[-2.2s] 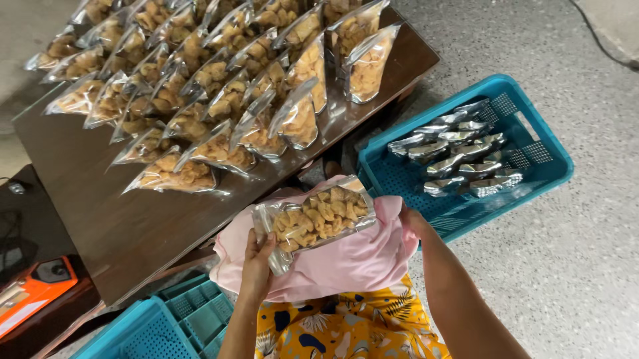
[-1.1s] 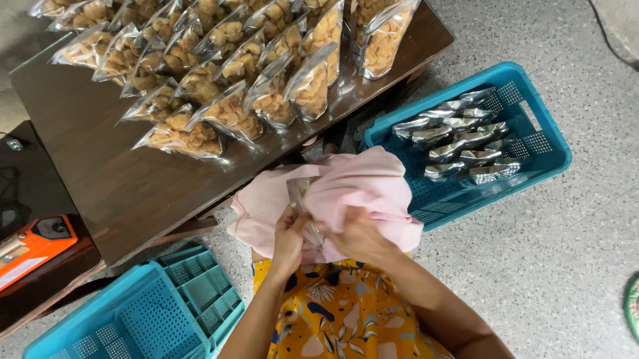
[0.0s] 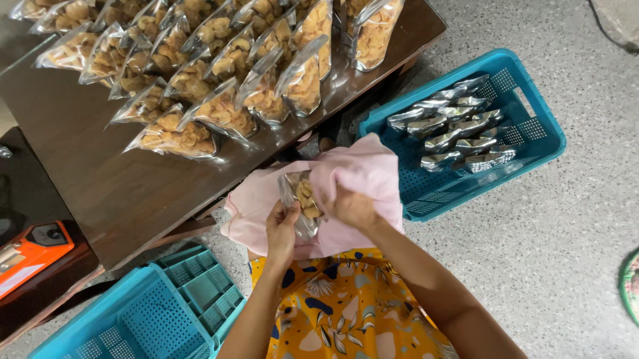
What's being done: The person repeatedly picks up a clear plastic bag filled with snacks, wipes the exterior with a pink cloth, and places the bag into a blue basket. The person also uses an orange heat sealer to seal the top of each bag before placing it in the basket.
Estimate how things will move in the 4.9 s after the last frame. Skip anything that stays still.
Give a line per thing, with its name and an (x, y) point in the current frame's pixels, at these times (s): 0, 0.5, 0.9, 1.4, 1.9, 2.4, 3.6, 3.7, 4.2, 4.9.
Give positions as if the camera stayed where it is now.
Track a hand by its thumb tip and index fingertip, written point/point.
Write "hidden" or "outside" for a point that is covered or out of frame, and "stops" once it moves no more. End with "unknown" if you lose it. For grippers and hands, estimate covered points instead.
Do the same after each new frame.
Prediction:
pink cloth: (334, 194) (389, 197) (322, 194) (355, 220) (344, 226) (350, 214) (355, 220) (355, 220) (355, 220) (349, 225)
clear foil-backed snack bag: (305, 197) (342, 185) (317, 233) (326, 206) (335, 206) (333, 202) (342, 200) stops
left hand: (295, 204)/(299, 203) (309, 208)/(307, 210) (305, 236)/(307, 236) (311, 224)/(310, 218) (355, 169)/(365, 155) (344, 158)/(343, 154) (370, 164)/(351, 152) (373, 165)/(353, 152) (367, 166)/(350, 150) (364, 164)/(355, 155)
right hand: (318, 188)/(332, 172) (505, 183)/(483, 157) (306, 221)/(315, 211) (399, 163)/(393, 162) (380, 205)/(382, 202) (353, 157)/(374, 167) (442, 195)/(442, 196) (470, 194)/(466, 192) (393, 196)/(397, 172) (376, 188)/(387, 169)

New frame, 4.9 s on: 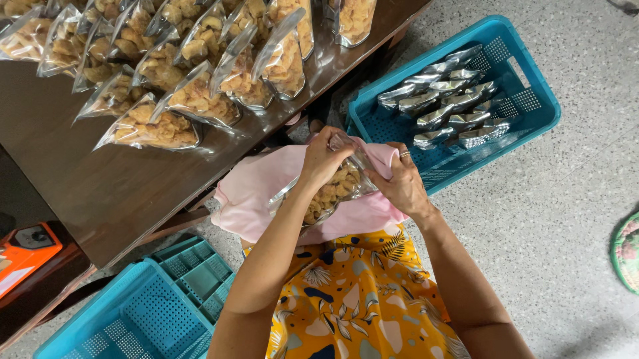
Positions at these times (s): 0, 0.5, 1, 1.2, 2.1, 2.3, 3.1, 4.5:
clear foil-backed snack bag: (332, 187) (324, 190) (325, 196) (326, 194) (327, 188) (328, 189) (228, 204) outside
left hand: (354, 147)/(345, 138) (353, 148)/(345, 133) (332, 146)/(336, 141) (335, 146)/(339, 144) (339, 141)/(339, 139) (347, 141)/(346, 140) (206, 187)/(206, 170) outside
right hand: (366, 172)/(377, 152) (360, 157)/(365, 148) (343, 158)/(351, 148) (345, 158)/(352, 152) (372, 184)/(382, 187) (378, 191)/(390, 188) (249, 171)/(240, 160) unknown

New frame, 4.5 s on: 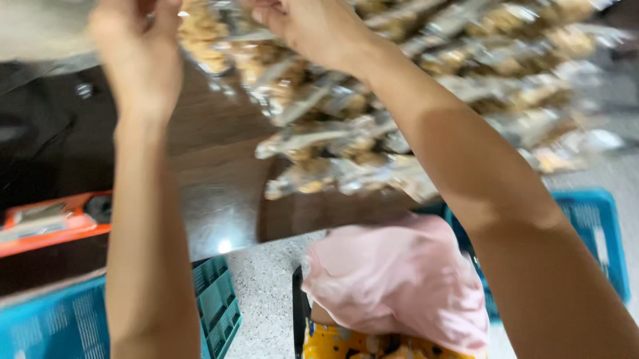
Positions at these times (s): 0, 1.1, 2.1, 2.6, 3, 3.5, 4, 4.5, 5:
pink cloth: (394, 279) (394, 279) (394, 279) (365, 281) (364, 279) (393, 271) (423, 265) (415, 285) (422, 263)
clear foil-backed snack bag: hidden (457, 236) (414, 227) (363, 243) (369, 241) (381, 230) (385, 230) (399, 237) (357, 251)
left hand: (171, 1)/outside (452, 235)/(450, 239) (399, 241)/(381, 225) (334, 252)/(331, 240) (344, 244)/(341, 230) (353, 242)/(350, 239) (376, 258)/(380, 253) (371, 256)/(366, 254) (371, 265)/(370, 265)

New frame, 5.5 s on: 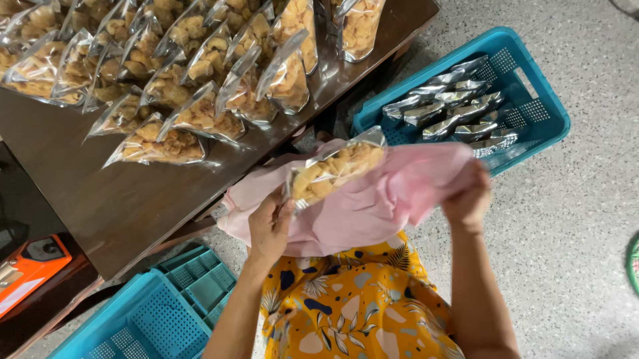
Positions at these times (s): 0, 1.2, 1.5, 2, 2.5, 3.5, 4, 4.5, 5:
pink cloth: (349, 204) (326, 194) (318, 180) (341, 203) (338, 223) (342, 222) (351, 216) (344, 222) (338, 223)
clear foil-backed snack bag: (334, 170) (307, 219) (317, 208) (333, 210) (333, 198) stops
left hand: (290, 203)/(288, 206) (297, 228)/(297, 229) (296, 223)/(295, 223) (347, 191)/(362, 180) (342, 156)/(342, 153) (338, 154)/(338, 151) (365, 157)/(341, 143) (357, 159)/(344, 147) (353, 156)/(345, 143)
right hand: (479, 160)/(458, 165) (344, 248)/(344, 227) (335, 174)/(338, 168) (411, 200)/(404, 196) (367, 181)/(382, 184) (355, 165)/(373, 170) (445, 196)/(442, 199) (377, 189)/(383, 173) (363, 162)/(365, 150)

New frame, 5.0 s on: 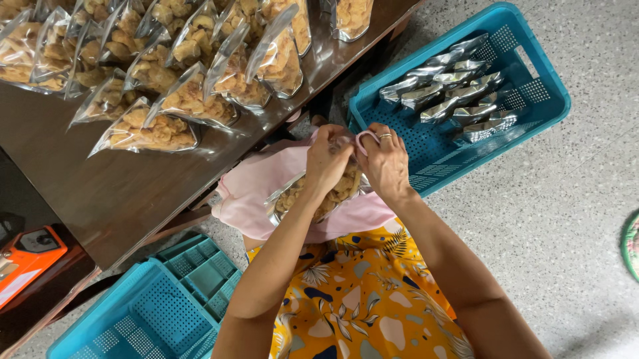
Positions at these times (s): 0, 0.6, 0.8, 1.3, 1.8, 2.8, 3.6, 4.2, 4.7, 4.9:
pink cloth: (334, 211) (339, 213) (339, 213) (294, 193) stops
clear foil-backed snack bag: (329, 189) (334, 189) (335, 189) (331, 192) (326, 204) (24, 134) (18, 71) stops
clear foil-backed snack bag: (439, 110) (439, 110) (439, 110) (439, 110) (439, 110) (439, 110) (439, 110) (439, 110) (418, 106) (419, 95)
left hand: (349, 144)/(341, 130) (337, 144)/(341, 138) (341, 141)/(343, 140) (345, 138)/(344, 138) (352, 174)/(350, 165) outside outside (347, 144)/(347, 129) (345, 156)/(343, 147) (345, 151)/(344, 150)
right hand: (360, 150)/(361, 138) (351, 145)/(355, 139) (350, 142)/(349, 142) (379, 185)/(387, 187) (393, 174)/(405, 175) outside outside (420, 133)/(412, 123) (425, 126)/(424, 127) (423, 127)/(423, 125)

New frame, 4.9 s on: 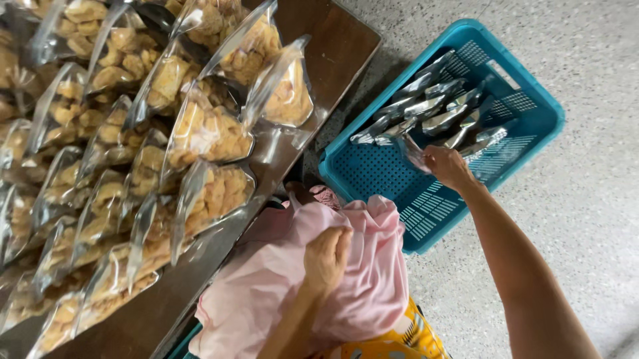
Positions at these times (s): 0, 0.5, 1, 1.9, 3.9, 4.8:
pink cloth: (305, 279) (305, 279) (305, 279) (339, 279) (301, 257) (305, 258)
clear foil-backed snack bag: (417, 155) outside (280, 296) (274, 306) (249, 347) outside
left hand: (348, 232)/(346, 230) (308, 253)/(288, 231) (250, 284)/(261, 268) (247, 272)/(255, 258) (275, 278)/(270, 259) (285, 322)/(285, 322)
right hand: (425, 159)/(425, 157) (321, 282)/(321, 277) (393, 158)/(395, 157) (504, 153)/(475, 151) (281, 287)/(276, 263) (307, 304)/(292, 296)

